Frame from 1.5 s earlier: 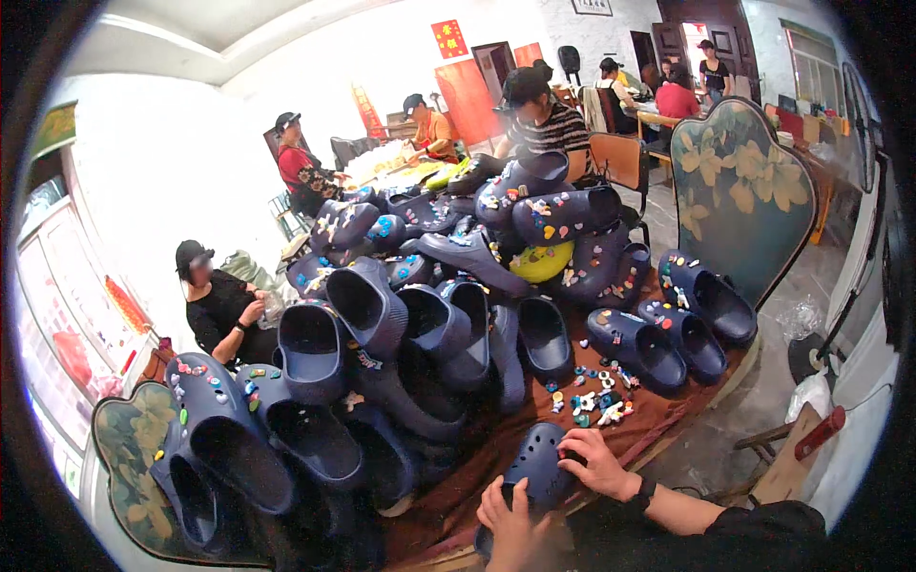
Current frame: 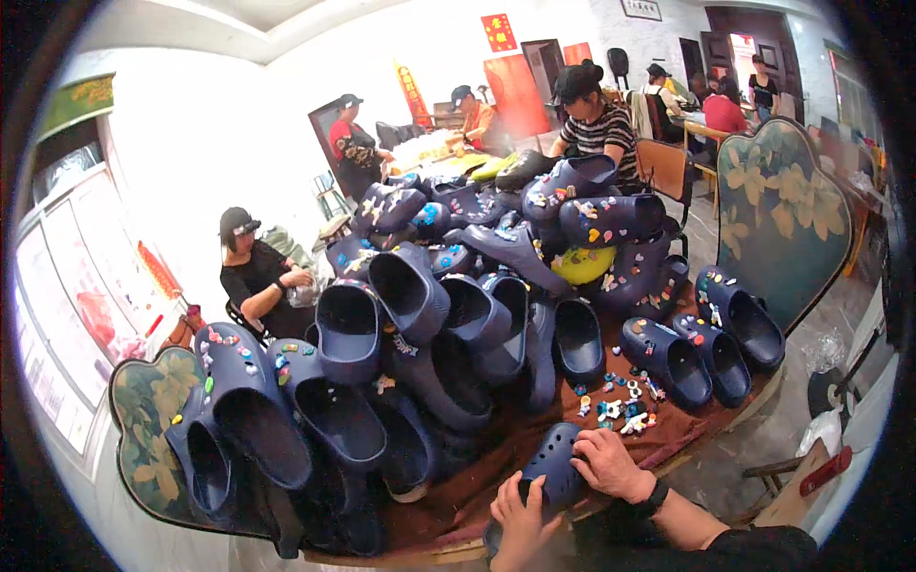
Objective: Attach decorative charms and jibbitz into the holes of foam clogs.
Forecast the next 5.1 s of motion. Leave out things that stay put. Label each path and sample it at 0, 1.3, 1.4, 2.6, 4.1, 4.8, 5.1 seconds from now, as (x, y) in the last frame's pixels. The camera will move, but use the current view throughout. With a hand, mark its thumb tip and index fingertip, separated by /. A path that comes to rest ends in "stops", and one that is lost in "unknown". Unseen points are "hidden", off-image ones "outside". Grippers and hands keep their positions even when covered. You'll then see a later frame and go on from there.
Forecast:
navy foam clog: (551, 469) (548, 476) (548, 477) (547, 497) stops
left hand: (562, 515)/(543, 479) (555, 518)/(535, 480) (555, 519)/(535, 481) (562, 525)/(548, 484) (560, 526)/(536, 486) (557, 522)/(527, 480) (559, 520)/(524, 478)
right hand: (571, 464)/(577, 448) (611, 408)/(616, 401) (607, 411)/(611, 401) (547, 475)/(544, 467) (533, 474)/(540, 469) (535, 476)/(535, 470) (536, 474)/(531, 464)

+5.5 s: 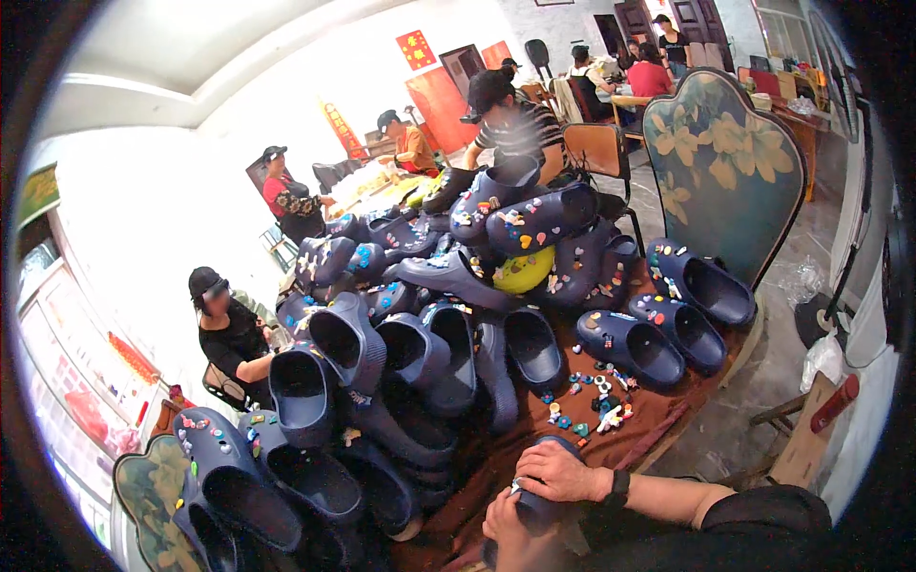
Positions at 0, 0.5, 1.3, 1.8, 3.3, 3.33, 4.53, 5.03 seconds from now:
right hand: (523, 485)/(519, 476) (523, 485)/(516, 474) (522, 482)/(522, 477) (528, 487)/(523, 480) (525, 488)/(520, 483) (526, 489)/(520, 482) (547, 467)/(543, 464) (567, 475)/(544, 469)

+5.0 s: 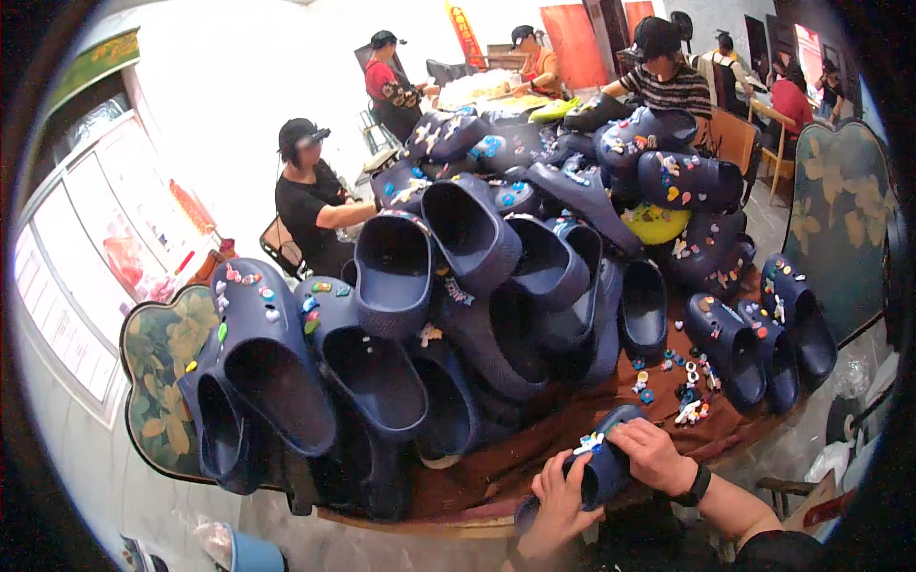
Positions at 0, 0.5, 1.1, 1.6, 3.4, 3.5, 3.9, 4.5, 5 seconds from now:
navy foam clog: (601, 465) (608, 465) (594, 468) (591, 471) (612, 450) (612, 450) (590, 462) (593, 453) (595, 456)
left hand: (602, 509)/(587, 455) (606, 504)/(588, 451) (592, 509)/(580, 451) (591, 507)/(577, 450) (620, 471)/(596, 434) (620, 471)/(596, 432) (601, 501)/(557, 448) (590, 497)/(544, 455) (592, 498)/(545, 454)
right hand: (625, 453)/(610, 439) (620, 434)/(619, 420) (623, 444)/(614, 439) (602, 434)/(615, 424) (600, 437)/(597, 415) (599, 436)/(595, 416) (600, 437)/(578, 425) (666, 408)/(667, 400) (636, 392)/(637, 382)

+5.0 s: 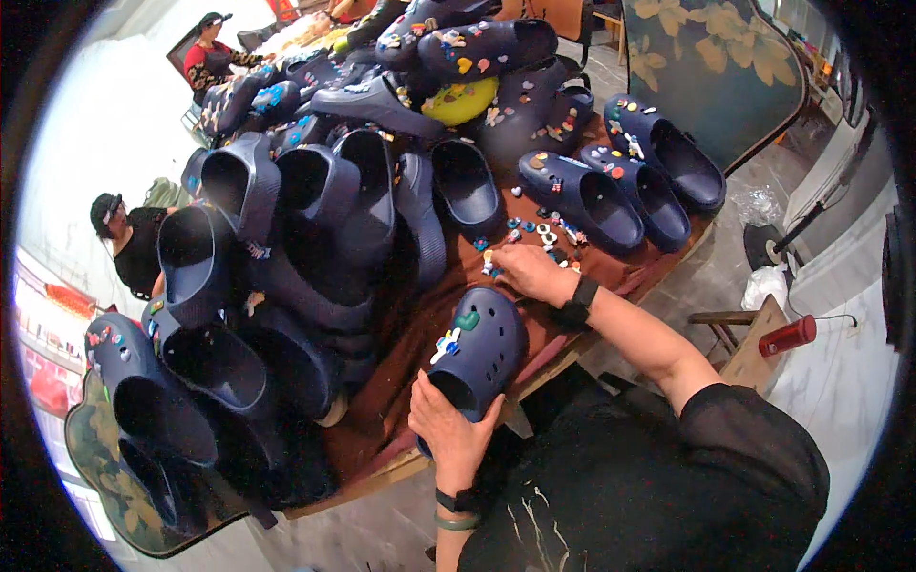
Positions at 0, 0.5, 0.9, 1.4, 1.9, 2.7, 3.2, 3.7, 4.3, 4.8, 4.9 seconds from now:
blue flower charm: (494, 272) (494, 312) (488, 315) (492, 313) (489, 314) (484, 308) stops
white bunny charm: hidden hidden (557, 275) (557, 275) (556, 275) (555, 276) (543, 286) (489, 367) (488, 359) (495, 366) (493, 366)
right hand: (498, 275)/(496, 264) (496, 311)/(498, 308) (502, 325)/(496, 309) (522, 336)/(515, 325) (496, 318)/(491, 290) (555, 282)/(548, 269) (545, 303)/(542, 288) (499, 375)/(496, 362) (485, 368)/(495, 335) (501, 365)/(505, 357) (502, 363)/(505, 357)

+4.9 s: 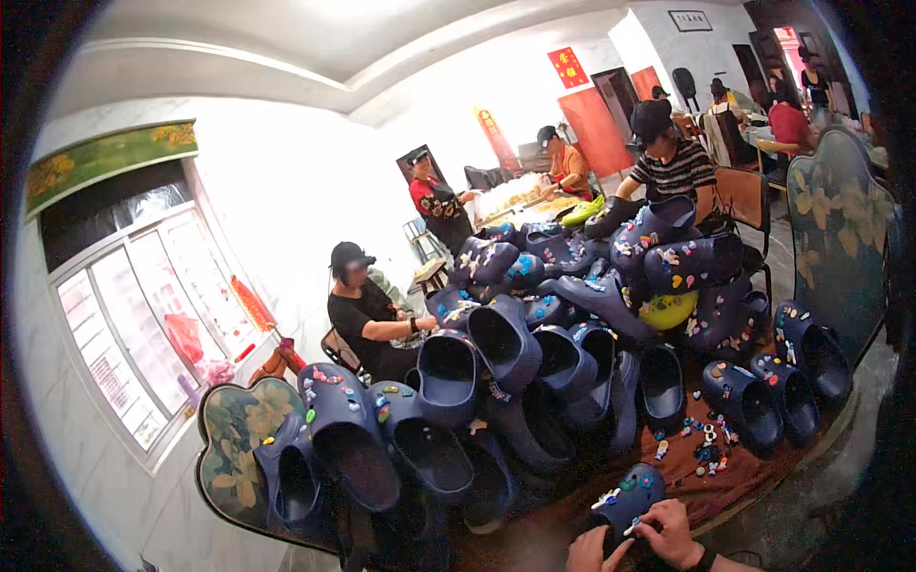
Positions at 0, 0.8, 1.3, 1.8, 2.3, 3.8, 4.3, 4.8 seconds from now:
navy foam clog: (627, 503) (615, 512) (612, 516) (612, 512) (610, 513) (617, 511) stops
left hand: (630, 545)/(607, 527) (634, 530)/(628, 532) (639, 524)/(631, 525) (641, 526)/(631, 530) (638, 525)/(628, 528) (604, 548)/(575, 519) (611, 553)/(572, 510) (613, 552)/(576, 510)
right hand: (639, 528)/(644, 523) (645, 533)/(646, 526) (647, 529)/(662, 487) (650, 529)/(652, 516) (647, 525)/(649, 512) (683, 517)/(682, 508) (698, 476)/(695, 466) (642, 506)/(644, 496)

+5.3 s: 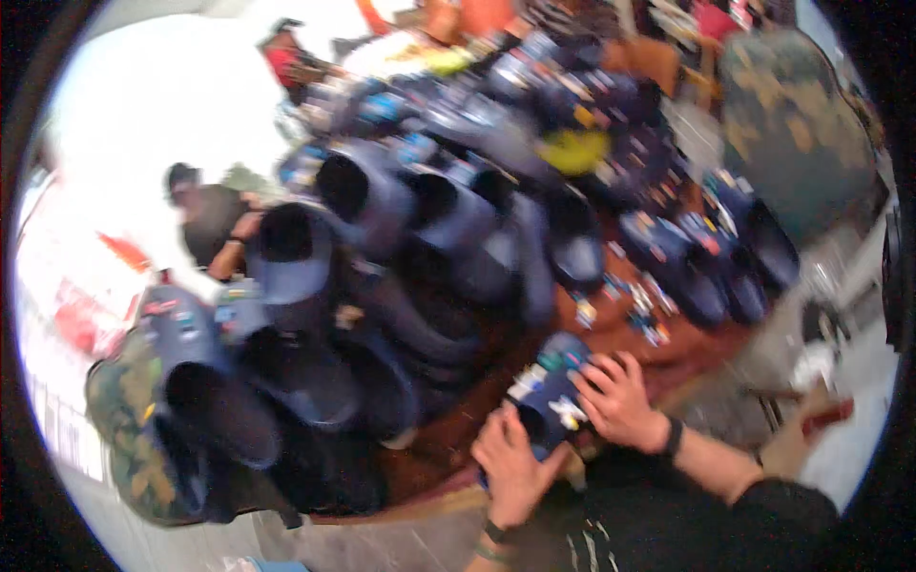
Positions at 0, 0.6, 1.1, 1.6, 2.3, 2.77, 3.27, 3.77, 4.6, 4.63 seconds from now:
navy foam clog: (547, 398) (548, 396) (649, 273) (478, 137) (466, 144) stops
navy foam clog with lettering charm: (673, 266) (673, 266) (673, 266) (673, 266) (673, 266) (673, 266) (644, 280) (548, 411) stops
left hand: (566, 445)/(508, 404) (508, 438)/(490, 424) (586, 419)/(563, 388) (540, 430)/(514, 411) (528, 433)/(513, 419) (527, 430)/(516, 420) (560, 434)/(534, 406) (506, 453)/(503, 417) (562, 436)/(545, 443) (566, 438)/(546, 446)
right hand: (582, 401)/(576, 378) (595, 412)/(599, 408) (652, 349)/(648, 316) (537, 132)/(541, 126) (564, 168)/(569, 156) (681, 257)/(685, 244) (677, 291)/(673, 273) (601, 381)/(598, 366) (566, 366)/(564, 338) (565, 367)/(566, 339)

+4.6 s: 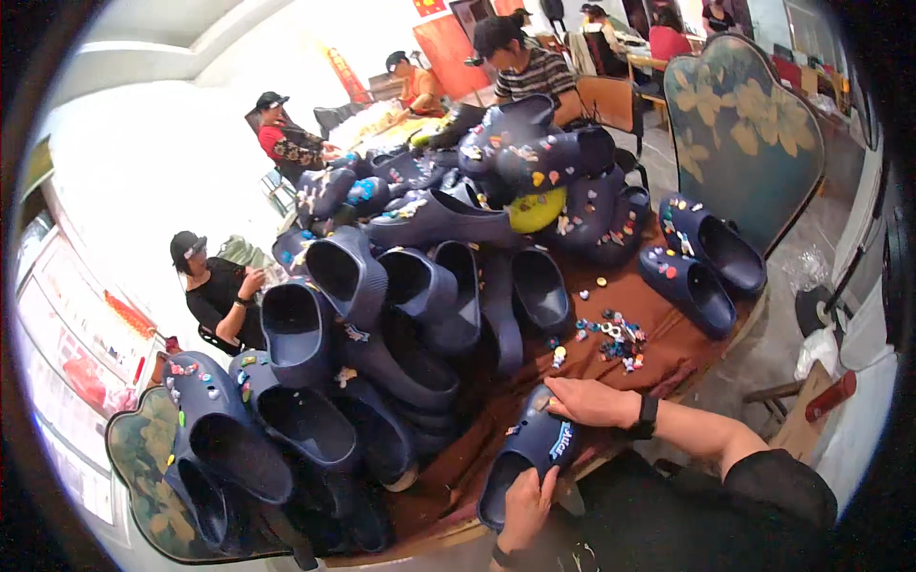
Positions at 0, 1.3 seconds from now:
navy foam clog with lettering charm: (530, 452) (550, 438)
left hand: (556, 473)/(540, 483) (579, 457)/(566, 460)
right hand: (549, 410)/(547, 385) (576, 384)/(577, 372)

